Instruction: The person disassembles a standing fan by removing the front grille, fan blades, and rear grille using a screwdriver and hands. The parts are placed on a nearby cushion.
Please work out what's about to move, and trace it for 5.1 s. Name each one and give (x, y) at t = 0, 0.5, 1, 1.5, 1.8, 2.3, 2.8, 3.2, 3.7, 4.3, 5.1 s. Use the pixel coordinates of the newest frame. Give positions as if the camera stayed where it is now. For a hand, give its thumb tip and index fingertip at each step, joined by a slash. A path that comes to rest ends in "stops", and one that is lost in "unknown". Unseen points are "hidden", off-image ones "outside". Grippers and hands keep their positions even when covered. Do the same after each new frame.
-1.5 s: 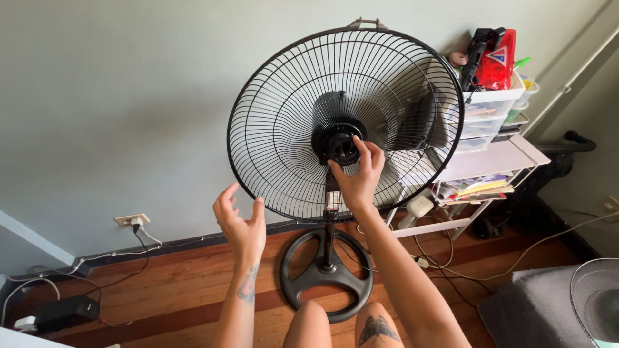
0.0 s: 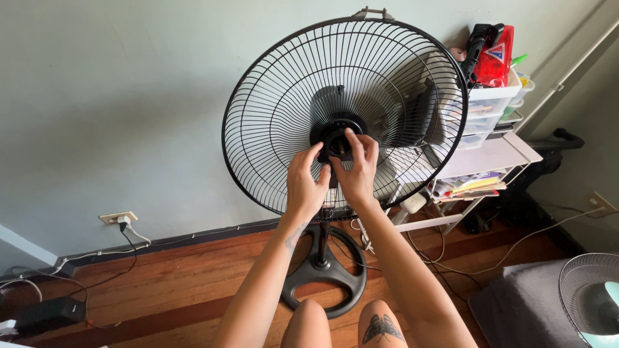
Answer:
left hand: (328, 165)/(320, 143) (332, 166)/(316, 140) (327, 158)/(323, 142) (330, 156)/(325, 144) (327, 155)/(324, 143) (327, 155)/(324, 146) (328, 154)/(325, 145) (324, 157)/(324, 137) (329, 161)/(324, 133) (328, 176)/(326, 163) (332, 179)/(323, 155)
right hand: (334, 159)/(349, 130) (340, 159)/(348, 127) (337, 164)/(356, 133) (336, 163)/(358, 136) (337, 163)/(357, 137) (340, 163)/(354, 132) (334, 164)/(354, 132) (342, 162)/(343, 130) (341, 175)/(358, 153) (362, 162)/(350, 129) (362, 157)/(353, 133)

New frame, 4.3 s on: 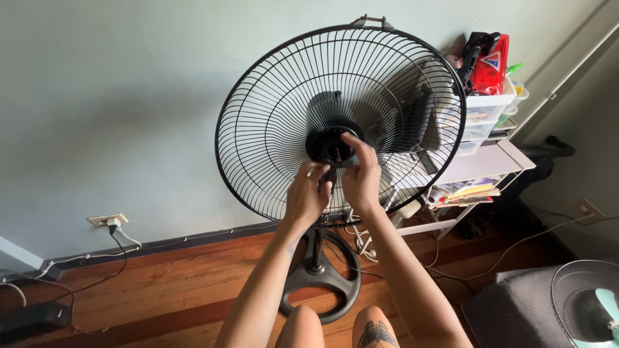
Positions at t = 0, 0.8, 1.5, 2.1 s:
left hand: (325, 182)/(322, 169) (329, 185)/(320, 161) (332, 167)/(323, 140) (319, 173)/(316, 145)
right hand: (359, 169)/(348, 136) (359, 164)/(351, 139) (348, 179)/(350, 157) (323, 164)/(345, 135)

